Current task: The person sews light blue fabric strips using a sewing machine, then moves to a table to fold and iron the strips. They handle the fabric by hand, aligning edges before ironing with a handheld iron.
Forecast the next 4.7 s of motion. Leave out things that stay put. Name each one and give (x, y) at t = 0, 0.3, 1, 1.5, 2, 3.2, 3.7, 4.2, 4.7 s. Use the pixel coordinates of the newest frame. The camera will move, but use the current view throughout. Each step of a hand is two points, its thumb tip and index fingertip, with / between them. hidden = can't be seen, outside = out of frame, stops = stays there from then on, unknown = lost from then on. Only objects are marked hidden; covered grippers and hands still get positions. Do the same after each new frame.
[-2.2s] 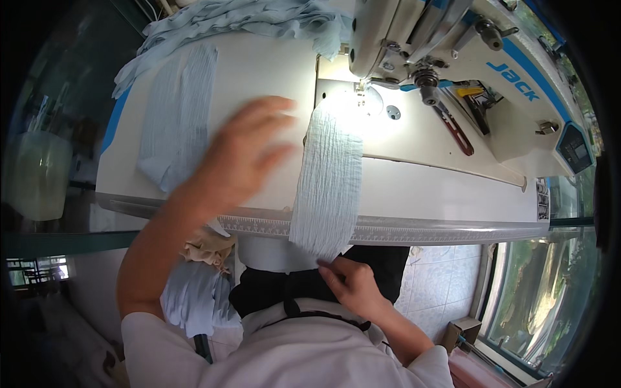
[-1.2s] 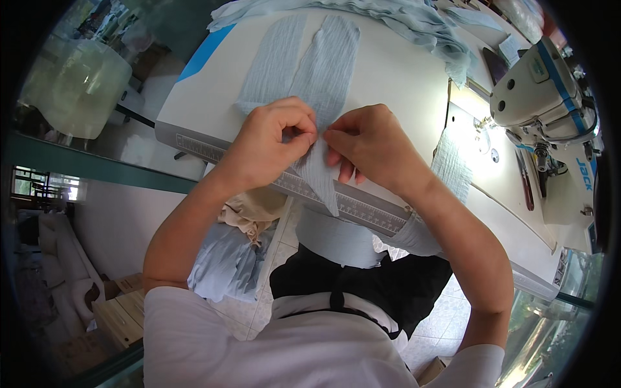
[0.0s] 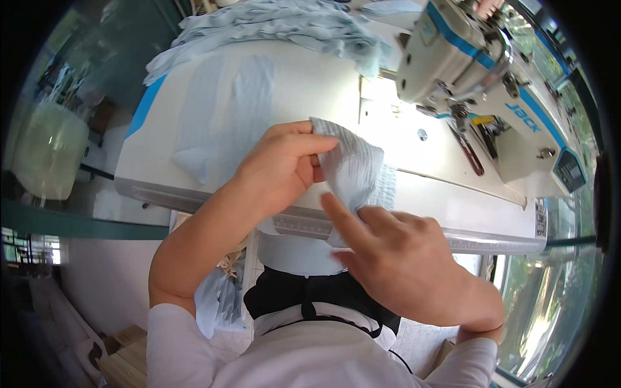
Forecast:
light blue fabric strip: (351, 170) (402, 209) (375, 184) (381, 186) (382, 185) (384, 204) stops
left hand: (331, 134)/(341, 134) (399, 184)/(404, 174) (370, 131)/(376, 124) (367, 131)/(377, 133) (369, 133)/(380, 133) (386, 185)/(392, 139) (386, 183)/(393, 137) (391, 183)/(396, 144) (390, 184)/(396, 143)
right hand: (349, 261)/(337, 198) (371, 262)/(365, 238) (373, 237)/(377, 209) (378, 243)/(386, 211) (380, 241)/(383, 213) (411, 162)/(405, 146) (412, 160)/(407, 144) (439, 140)/(441, 150) (419, 151)/(429, 164)

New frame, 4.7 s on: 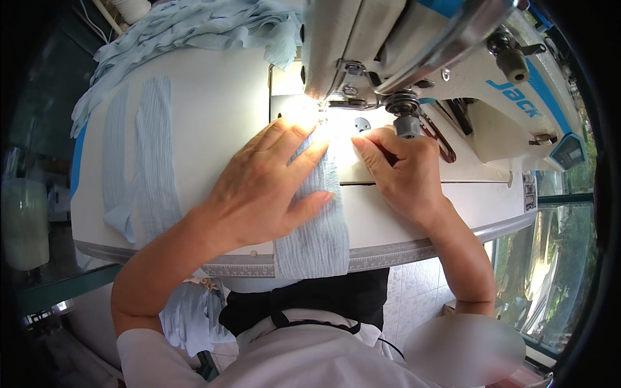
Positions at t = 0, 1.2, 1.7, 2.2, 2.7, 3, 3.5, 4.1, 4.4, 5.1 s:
light blue fabric strip: (316, 228) (319, 224) (319, 226) (314, 206) (299, 236) (262, 302) (259, 289) stops
light blue fabric strip: (115, 162) (115, 162) (115, 162) (115, 162) (115, 162) (115, 162) (119, 154) (292, 214) (324, 214) (310, 220)
light blue fabric strip: (156, 160) (156, 160) (156, 160) (156, 160) (156, 160) (156, 160) (154, 173) (353, 274) (368, 341) (372, 362)
left hand: (322, 196)/(323, 142) (324, 191)/(325, 139) (325, 193)/(329, 142) (302, 164)/(303, 131) (283, 143)/(270, 146) (192, 283)/(181, 282) (114, 173)/(112, 157) (300, 257)/(292, 202) (321, 238)/(325, 187) (314, 359)/(317, 346)
right hand: (357, 145)/(375, 157) (359, 148)/(370, 157) (395, 114)/(391, 130) (351, 334)/(355, 319) (318, 298)/(315, 295) (327, 292)/(322, 285) (169, 262)/(160, 246) (412, 340)/(413, 328) (395, 350)/(393, 342) (423, 339)/(416, 324)

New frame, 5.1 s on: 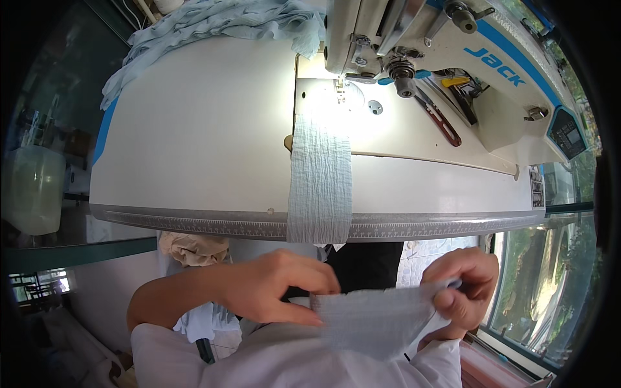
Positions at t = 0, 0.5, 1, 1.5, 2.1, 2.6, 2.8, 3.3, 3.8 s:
light blue fabric strip: (376, 320) (307, 206) (312, 199) (319, 197) (317, 197) (315, 192) (324, 200) stops
left hand: (317, 327)/(321, 313) (276, 123)/(285, 115) (318, 120)/(319, 113) (315, 118)/(320, 113) (314, 119)/(321, 115) (318, 123)/(327, 115) (339, 155)/(336, 120) (342, 170)/(338, 114) (343, 167)/(338, 112)
right hand: (429, 301)/(421, 283) (355, 295)/(335, 286) (331, 288)/(318, 272) (341, 295)/(330, 279) (334, 292)/(325, 275) (327, 284)/(320, 267) (326, 276)/(323, 251) (372, 122)/(378, 126) (369, 125)/(373, 127)

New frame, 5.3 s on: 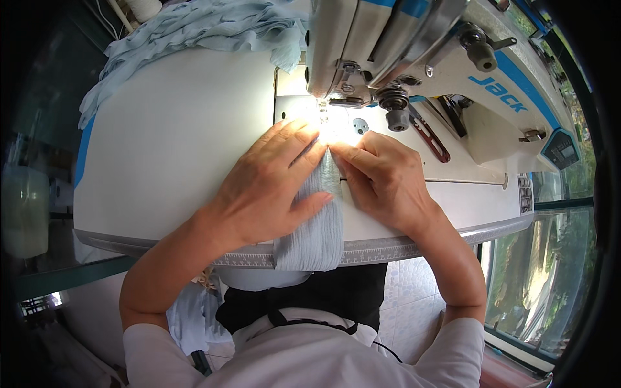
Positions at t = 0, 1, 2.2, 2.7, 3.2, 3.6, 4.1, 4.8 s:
light blue fabric strip: (314, 223) (316, 219) (314, 216) (315, 218) (315, 194) stops
metal tweezers: (440, 115) (440, 115) (440, 115) (438, 112) (436, 110) (434, 108) (379, 126) (373, 130)
left hand: (322, 194)/(322, 145) (321, 182)/(322, 134) (320, 185)/(325, 137) (317, 193)/(327, 145) (317, 201)/(327, 150) (316, 199)/(321, 144) (317, 204)/(324, 147) (318, 205)/(325, 147)
right hand: (346, 161)/(339, 152) (347, 157)/(338, 145) (371, 148)/(373, 146) (355, 139)/(379, 150) (400, 117)/(411, 116) (432, 112)/(438, 104) (404, 141)/(401, 125) (386, 136)/(386, 129)

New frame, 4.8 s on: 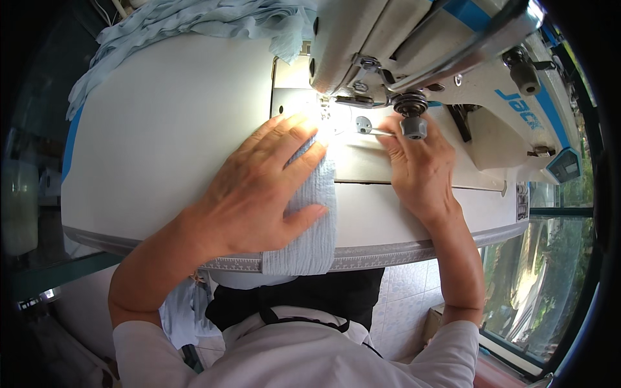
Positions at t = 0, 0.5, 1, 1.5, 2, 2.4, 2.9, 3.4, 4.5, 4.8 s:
metal tweezers: (378, 132) (358, 126) (366, 129) (353, 136) (350, 135) (347, 134) (363, 132) (353, 132) (354, 126) (355, 126)
right hand: (389, 137)/(390, 129) (378, 137)/(368, 126) (382, 137)/(381, 131) (364, 141)/(374, 146) (362, 142)/(372, 146) (361, 143)/(373, 143) (375, 138)/(390, 144) (365, 138)/(385, 147) (372, 140)/(391, 147) (373, 139)/(391, 146)

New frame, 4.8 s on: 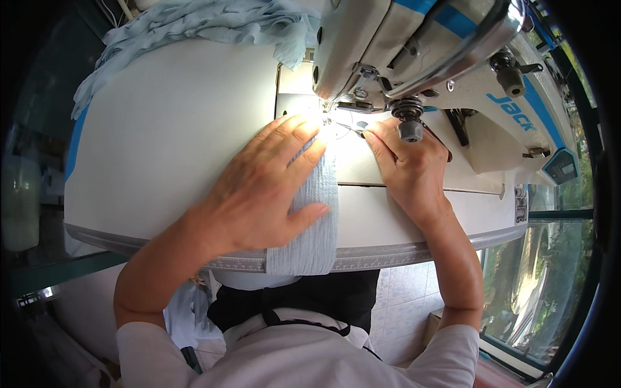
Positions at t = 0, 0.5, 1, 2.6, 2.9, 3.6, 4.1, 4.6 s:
light blue fabric strip: (316, 192) (316, 191) (317, 186) (319, 184) (319, 184) (319, 183) (318, 185) (306, 203)
metal tweezers: (355, 131) (356, 126) (354, 122) (367, 115) (368, 115) (369, 114) (370, 114) (453, 125)
left hand: (314, 205)/(321, 145) (317, 201)/(321, 140) (321, 196)/(322, 137) (322, 195)/(329, 139) unknown
right hand: (373, 144)/(391, 151) (376, 142)/(391, 146) (376, 142)/(390, 143) (371, 122)/(397, 140) (373, 123)/(397, 138) (380, 123)/(394, 132) (383, 125)/(396, 132) (458, 139)/(455, 129)

